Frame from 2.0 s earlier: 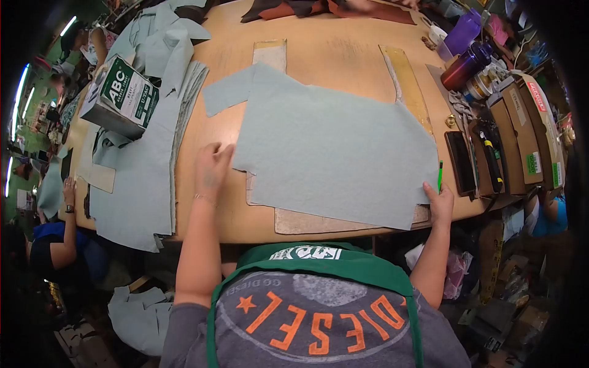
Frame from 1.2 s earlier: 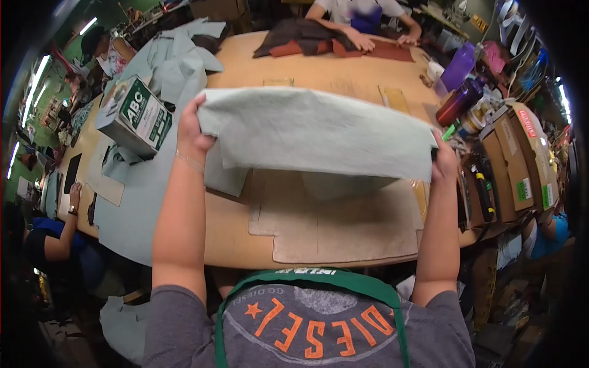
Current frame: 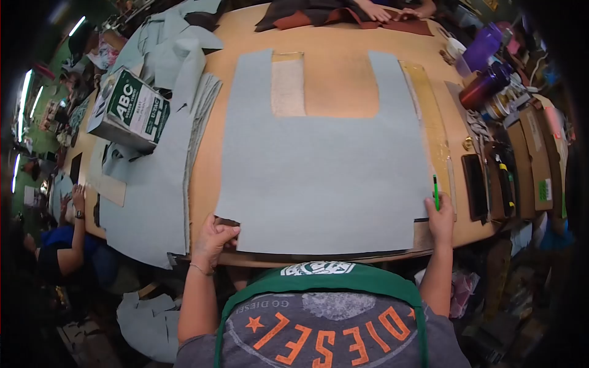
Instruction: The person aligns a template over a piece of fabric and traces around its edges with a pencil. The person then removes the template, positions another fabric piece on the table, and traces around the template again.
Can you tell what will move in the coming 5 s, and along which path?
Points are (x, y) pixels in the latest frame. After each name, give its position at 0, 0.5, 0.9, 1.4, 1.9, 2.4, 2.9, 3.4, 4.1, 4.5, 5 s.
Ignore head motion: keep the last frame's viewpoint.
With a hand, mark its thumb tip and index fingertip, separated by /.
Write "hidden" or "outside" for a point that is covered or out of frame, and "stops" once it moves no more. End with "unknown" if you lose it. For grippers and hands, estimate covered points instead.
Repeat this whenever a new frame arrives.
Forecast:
light blue U-shaped fabric piece: (324, 179) (331, 182) (319, 180) (329, 174) (314, 179) (317, 146) (313, 160) (317, 112) stops
cardboard template with yellow tape: (429, 124) (429, 124) (429, 178) (454, 169) (483, 118) (510, 136) (500, 161) (349, 174) (320, 173) (317, 171) (309, 175)
green pencil: (436, 193) (377, 225) (456, 176) (495, 181) (519, 199) (528, 221) (542, 283) (480, 211) (423, 158) stops
left hand: (237, 229)/(230, 214) (321, 228)/(316, 196) (293, 223)/(287, 187) (291, 231)/(279, 189) (292, 230)/(282, 190) (370, 205)/(371, 168) (366, 216)/(364, 174) (234, 157)/(231, 141) (227, 173)/(222, 163) (232, 175)/(216, 155) (230, 179)/(220, 158)
right hand: (428, 199)/(433, 194) (393, 222)/(388, 208) (452, 180)/(458, 178) (478, 186)/(480, 171) (507, 176)/(512, 173) (522, 194)/(531, 192) (537, 261)/(540, 258) (462, 204)/(468, 192) (411, 164)/(421, 157) (410, 163)/(422, 155) (415, 171)/(422, 154)

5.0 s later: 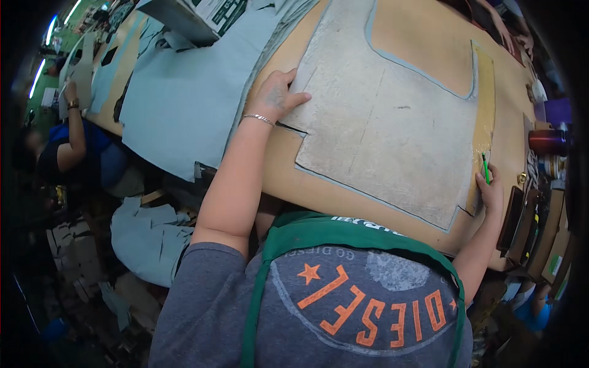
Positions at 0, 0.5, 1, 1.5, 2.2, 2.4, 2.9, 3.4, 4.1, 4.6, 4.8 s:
green pencil: (486, 168) (486, 169) (487, 170) (486, 171) (486, 173) (486, 173) (494, 169) (318, 132) (329, 134) (312, 128) (324, 127)
left hand: (304, 98)/(297, 72) (298, 100)/(291, 85) (306, 101)/(294, 71) (307, 100)/(296, 72) (309, 100)/(293, 82) (308, 102)/(293, 82) (295, 106)/(285, 65) (298, 118)/(288, 71) unknown
right hand: (477, 175)/(487, 164) (477, 174)/(488, 164) (477, 175)/(487, 163) (477, 176)/(489, 163) (478, 176)/(489, 163) (477, 176)/(489, 164) (489, 159)/(480, 152) (293, 131)/(298, 127) (303, 132)/(309, 133) (288, 128)/(297, 129) (300, 128)/(307, 128)

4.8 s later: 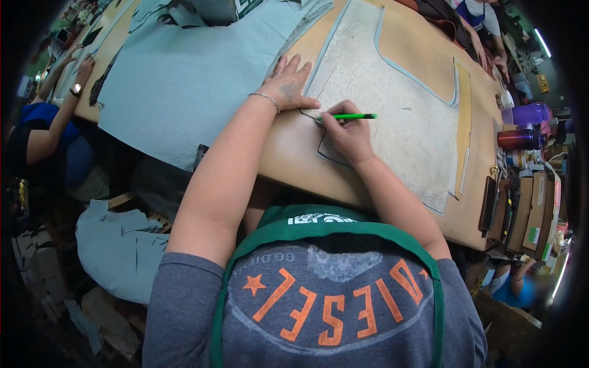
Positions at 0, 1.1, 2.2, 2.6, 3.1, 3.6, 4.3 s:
green pencil: (348, 117) (347, 145) (465, 227) (388, 171) (369, 165) (474, 233) (455, 229)
right hand: (325, 116)/(330, 117) (324, 153)/(332, 153) (454, 216)/(456, 217) (367, 170)/(371, 170) (352, 164)/(357, 164) (466, 222)/(468, 225) (453, 212)/(457, 212)

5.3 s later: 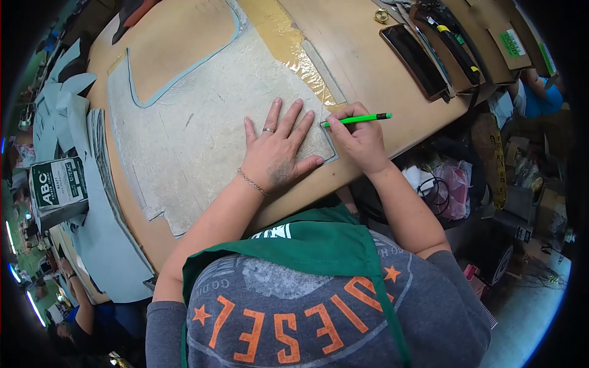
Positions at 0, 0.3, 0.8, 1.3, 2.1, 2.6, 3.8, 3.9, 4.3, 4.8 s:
green pencil: (356, 120) (402, 119) (224, 94) (122, 193) (107, 118) (99, 51) (106, 128) (103, 113) (116, 32) (148, 31)
right hand: (331, 121)/(337, 120) (377, 112)/(379, 108) (213, 108)/(216, 102) (129, 210)/(132, 200) (111, 133)/(112, 125) (98, 63)/(101, 58) (110, 142)/(113, 135) (106, 125)/(108, 119) (108, 43)/(112, 38) (136, 40)/(143, 37)

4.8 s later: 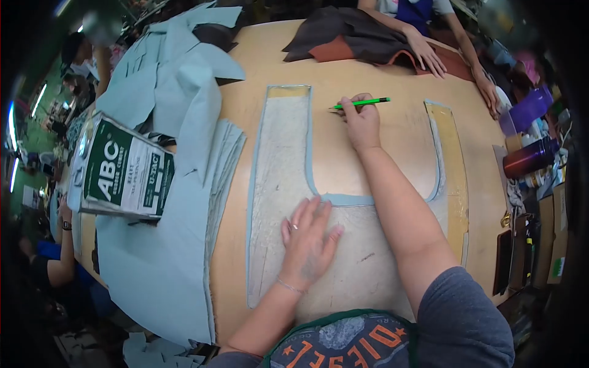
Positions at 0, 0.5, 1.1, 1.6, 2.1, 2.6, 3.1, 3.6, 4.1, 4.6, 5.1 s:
green pencil: (361, 103) (343, 87) (302, 63) (336, 66) (319, 110) (376, 208) (453, 182) (333, 75) (319, 189) (467, 191) (466, 175)
right hand: (343, 100)/(349, 102) (323, 87)/(327, 90) (287, 74)/(293, 72) (319, 72)/(324, 73) (306, 111)/(311, 106) (353, 210)/(358, 203) (439, 182)/(441, 183) (317, 78)/(321, 80) (312, 182)/(309, 175) (453, 192)/(452, 192) (465, 188)/(470, 185)

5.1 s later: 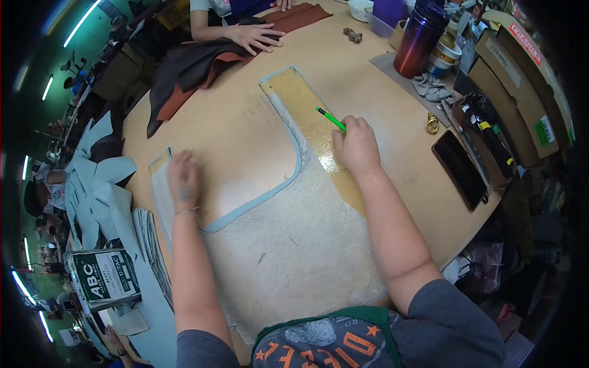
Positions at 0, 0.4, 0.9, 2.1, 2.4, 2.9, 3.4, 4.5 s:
cardboard template with yellow tape: (281, 267) (288, 258) (292, 258) (268, 262) stops
green pencil: (332, 120) (341, 114) (346, 112) (334, 115) (265, 167) (281, 155) (261, 82) (278, 162)
left hand: (193, 162)/(190, 154) (275, 115)/(267, 96) (272, 111)/(265, 96) (353, 218)/(343, 181) stops
right hand: (338, 133)/(345, 125) (336, 131)/(344, 125) (337, 128)/(342, 124) (323, 119)/(319, 124) (255, 182)/(259, 180) (274, 174)/(277, 171) (260, 95)/(265, 93) (268, 181)/(274, 175)

